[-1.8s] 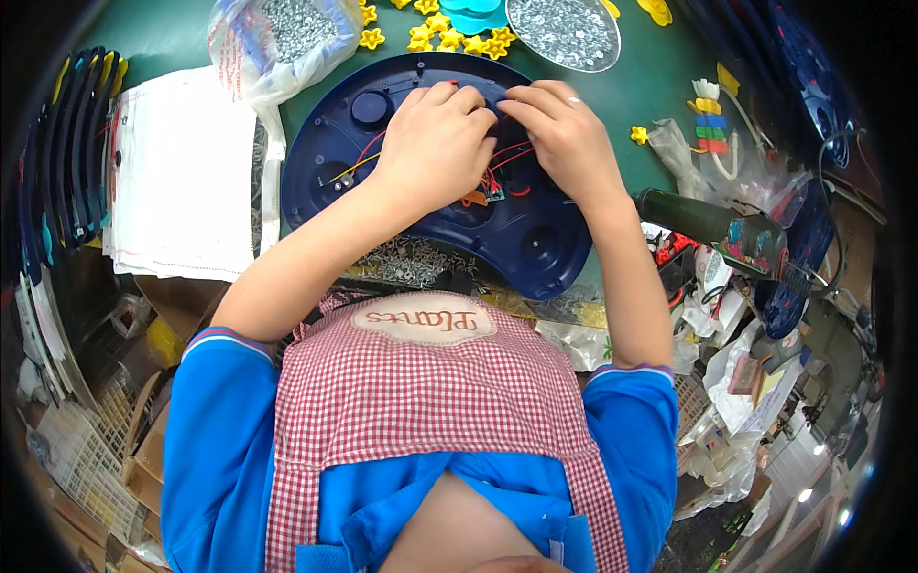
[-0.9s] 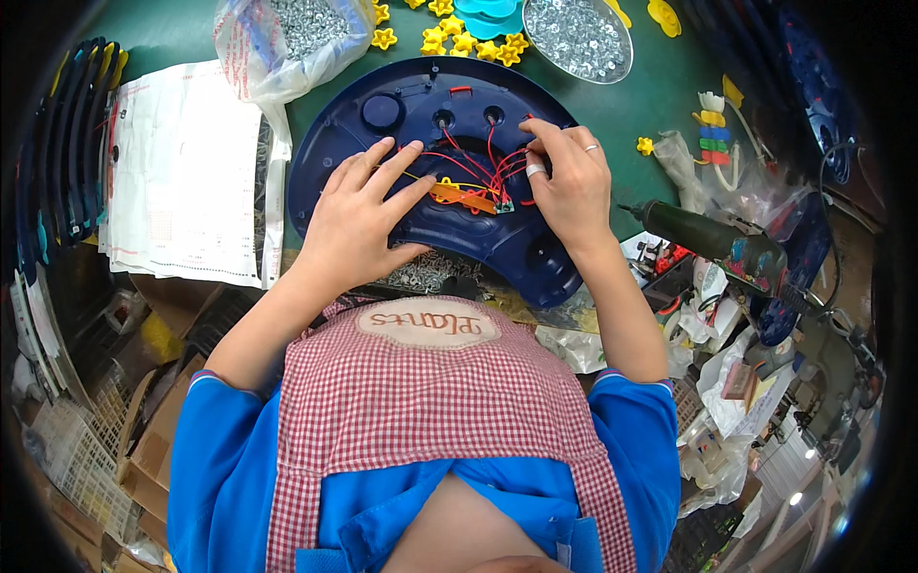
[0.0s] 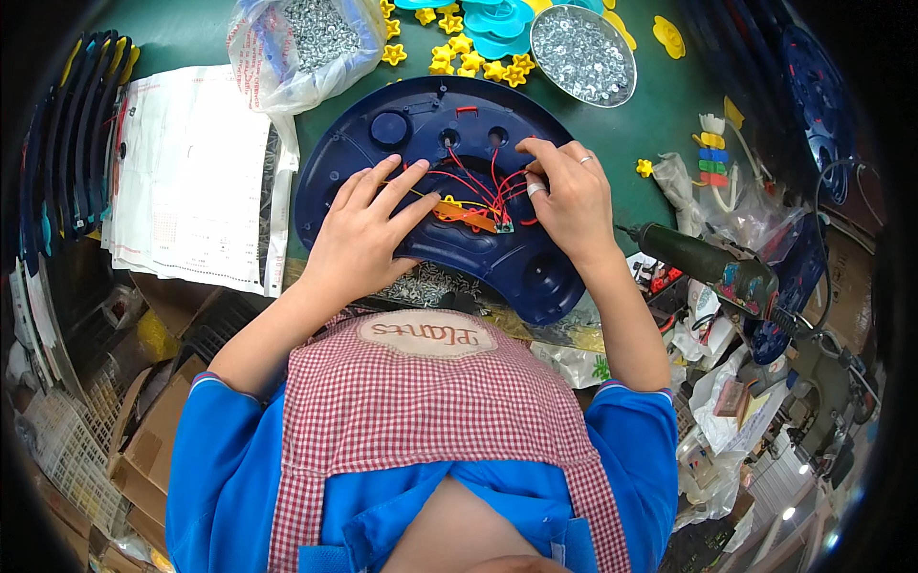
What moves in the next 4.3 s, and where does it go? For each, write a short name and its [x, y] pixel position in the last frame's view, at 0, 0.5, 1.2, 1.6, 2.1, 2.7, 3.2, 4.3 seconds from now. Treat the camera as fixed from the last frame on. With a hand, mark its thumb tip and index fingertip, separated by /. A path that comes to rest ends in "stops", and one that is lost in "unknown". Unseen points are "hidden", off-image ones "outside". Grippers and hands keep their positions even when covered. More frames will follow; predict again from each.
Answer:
navy plastic toy tray: hidden hidden hidden hidden hidden hidden [774, 51] outside
yellow plastic flower disc: [668, 37] [668, 37] [668, 37] [668, 37] [668, 37] [648, 27] [542, 219] [542, 219]
turquoise plastic flower disc: hidden hidden hidden hidden hidden hidden [344, 154] [365, 158]
left hand: [409, 256]/[436, 198] [365, 255]/[373, 230] unknown
right hand: [537, 177]/[524, 148] [619, 105]/[629, 89] [654, 58]/[654, 55] [641, 50]/[641, 48] [621, 32]/[642, 34] [648, 24]/[660, 22] [614, 79]/[643, 63] outside

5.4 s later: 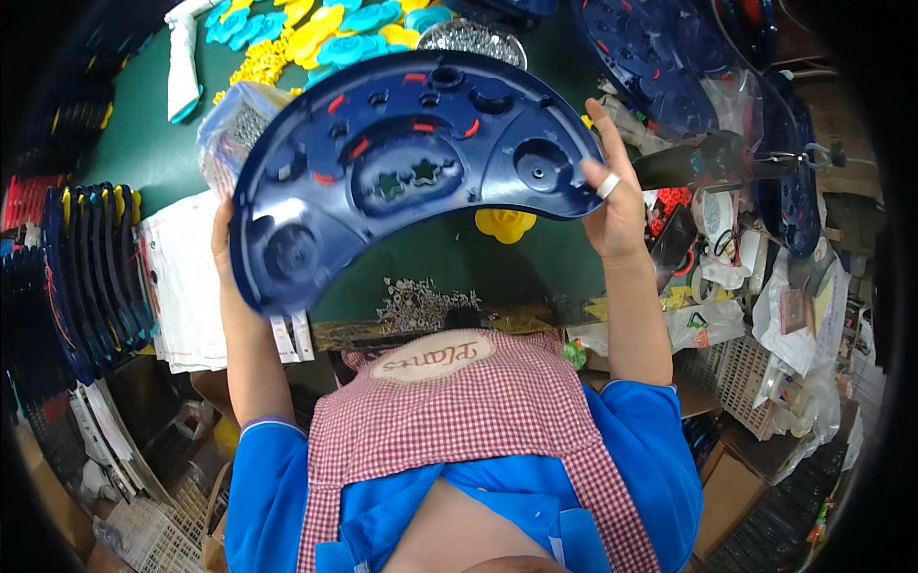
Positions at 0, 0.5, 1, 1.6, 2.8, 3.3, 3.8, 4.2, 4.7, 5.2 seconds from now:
navy plastic toy tray: [409, 155] [413, 177] [428, 181] [420, 195] [431, 205] stops
small yellow star button: hidden hidden hidden hidden [389, 120] [426, 220] [433, 224] [434, 219] [424, 224] [424, 224]
small red star button: hidden hidden hidden hidden hidden [616, 214] [453, 220] [444, 223] stops
left hand: [244, 200]/[272, 172] [314, 234]/[271, 194] [316, 217]/[304, 193] [324, 233]/[304, 213] [391, 133]/[391, 118] [425, 229]/[418, 211] [426, 227]/[421, 212] [427, 220]/[421, 214] [396, 313]/[397, 302] [417, 233]/[415, 223]
right hand: [591, 157]/[583, 108] [532, 213]/[550, 162] [556, 224]/[577, 186] [555, 233]/[573, 186] [668, 207]/[676, 205] [605, 219]/[605, 196] [462, 231]/[461, 218] [429, 303]/[423, 295] [432, 307]/[426, 298] [461, 236]/[450, 226]

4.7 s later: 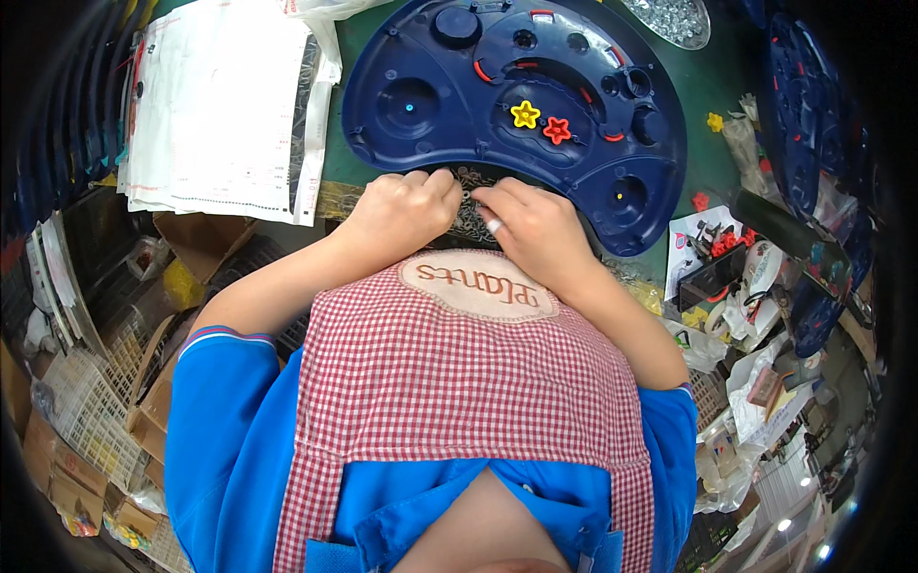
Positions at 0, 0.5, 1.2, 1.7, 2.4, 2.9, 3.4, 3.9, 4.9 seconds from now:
orange circuit board with wires: hidden hidden hidden hidden hidden hidden [135, 65] [141, 69] [174, 74]
dark electric screwdriver: [796, 241] [796, 241] [796, 241] [796, 241] [796, 241] [796, 241] [796, 241] [782, 248] [744, 299]
left hand: [434, 201]/[441, 190] [512, 123]/[514, 112] [521, 106]/[518, 103] [523, 109]/[518, 104] [523, 109]/[519, 104] [519, 112]/[517, 107] [151, 91]/[146, 96] [139, 111]/[139, 116] outside
right hand: [485, 214]/[483, 200] [566, 154]/[560, 137] [570, 137]/[575, 129] [570, 136]/[574, 128] [569, 136]/[574, 129] [598, 143]/[609, 133] [790, 270]/[803, 242] [780, 256]/[759, 207] [735, 317]/[746, 198]

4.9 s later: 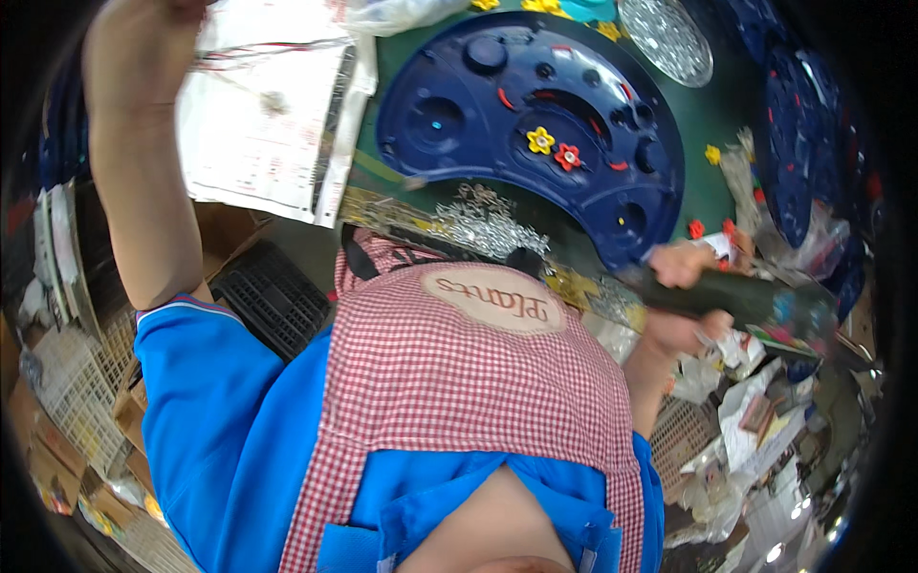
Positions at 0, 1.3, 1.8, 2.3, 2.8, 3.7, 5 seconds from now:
orange circuit board with wires: [237, 54] [485, 180] [489, 170] [562, 152] [561, 158] [557, 146] [559, 150]
dark electric screwdriver: [732, 301] [678, 261] [679, 250] [752, 261] [738, 212] [650, 225] [646, 98]
left hand: outside [524, 243]/[533, 228] [530, 228]/[548, 188] [568, 160]/[574, 149] [570, 168]/[575, 156] [525, 205]/[526, 193] [532, 143]/[537, 125]
right hand: [726, 331]/[738, 226] [697, 395]/[731, 213] [705, 374]/[736, 208] [748, 358]/[772, 219] [710, 270]/[733, 165] [655, 323]/[660, 171] [731, 299]/[747, 136]

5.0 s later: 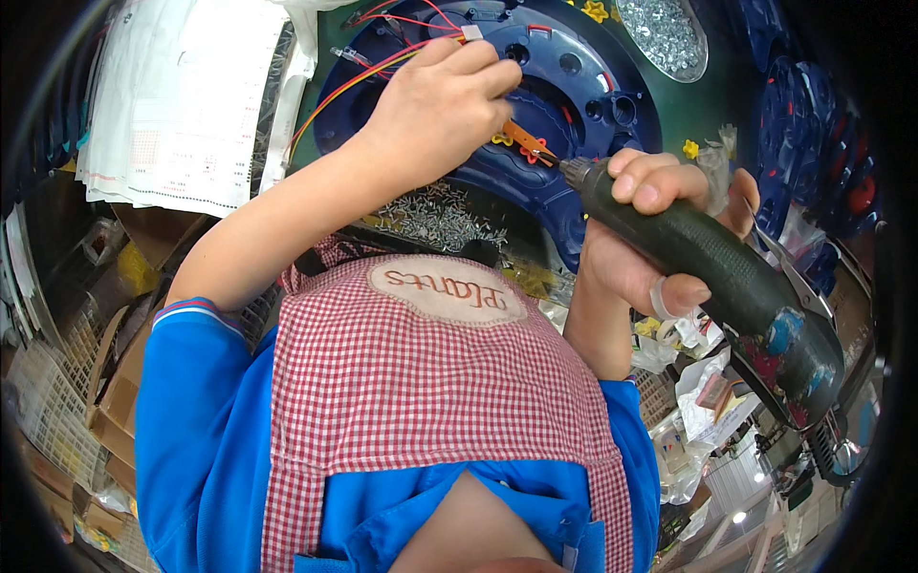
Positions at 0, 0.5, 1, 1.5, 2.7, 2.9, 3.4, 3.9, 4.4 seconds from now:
dark electric screwdriver: [710, 269] [687, 226] [657, 298] [692, 277] [708, 133] [683, 140] [642, 190] [640, 215] [548, 168]
left hand: [492, 128]/[499, 109] [476, 128]/[482, 119] [458, 223]/[465, 204] [482, 199]/[500, 148] outside [405, 39]/[399, 22] [427, 171]/[426, 151] [427, 186]/[423, 164] [391, 166]/[377, 114]
right hand: [702, 343]/[752, 170] [656, 297]/[684, 107] [643, 387]/[677, 185] [696, 384]/[757, 184] [725, 239]/outside [710, 255]/outside [650, 328]/[659, 23] [655, 367]/[653, 39] [502, 308]/[518, 14]

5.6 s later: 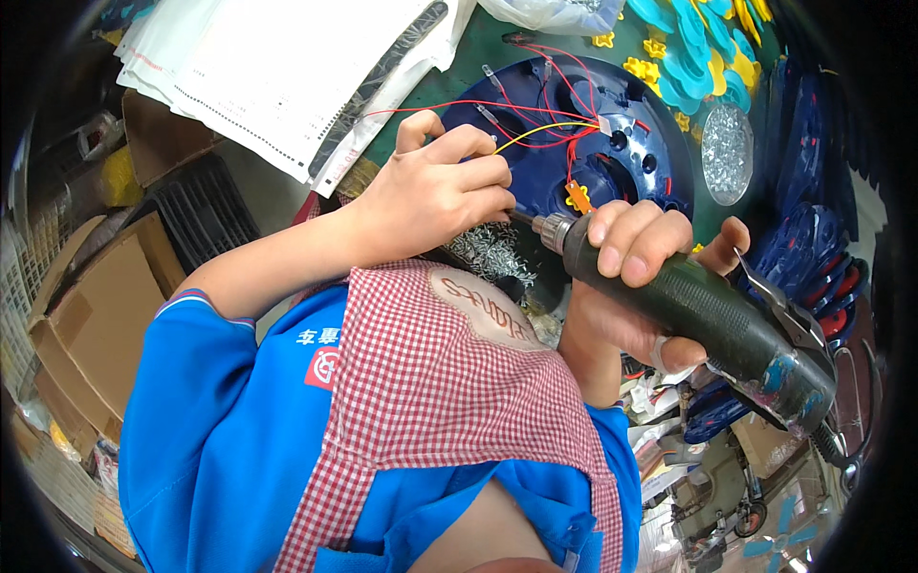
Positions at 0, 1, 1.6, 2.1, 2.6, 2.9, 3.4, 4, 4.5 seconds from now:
orange circuit board with wires: [578, 196] [578, 196] [578, 196] [578, 196] [578, 196] [577, 205] [561, 202] [530, 199] [522, 190]
dark electric screwdriver: [703, 308] [706, 384] [669, 393] [668, 395] [664, 394] [687, 393] [760, 339] [774, 324] [736, 378]
left hand: [494, 224]/[495, 204] [467, 131]/[461, 126] [456, 128]/[460, 117] [520, 16]/[535, 7] outside [505, 31]/[521, 30] [482, 36]/[505, 24] [659, 230]/[669, 217] [650, 209]/[661, 202]
right hand: [694, 404]/[753, 214] [687, 439]/[752, 337] [649, 404]/[697, 346] [645, 412]/[699, 351] [636, 407]/[690, 350] [672, 426]/[727, 351] [757, 368]/[798, 302] [774, 351]/[807, 301] [717, 406]/[771, 342]

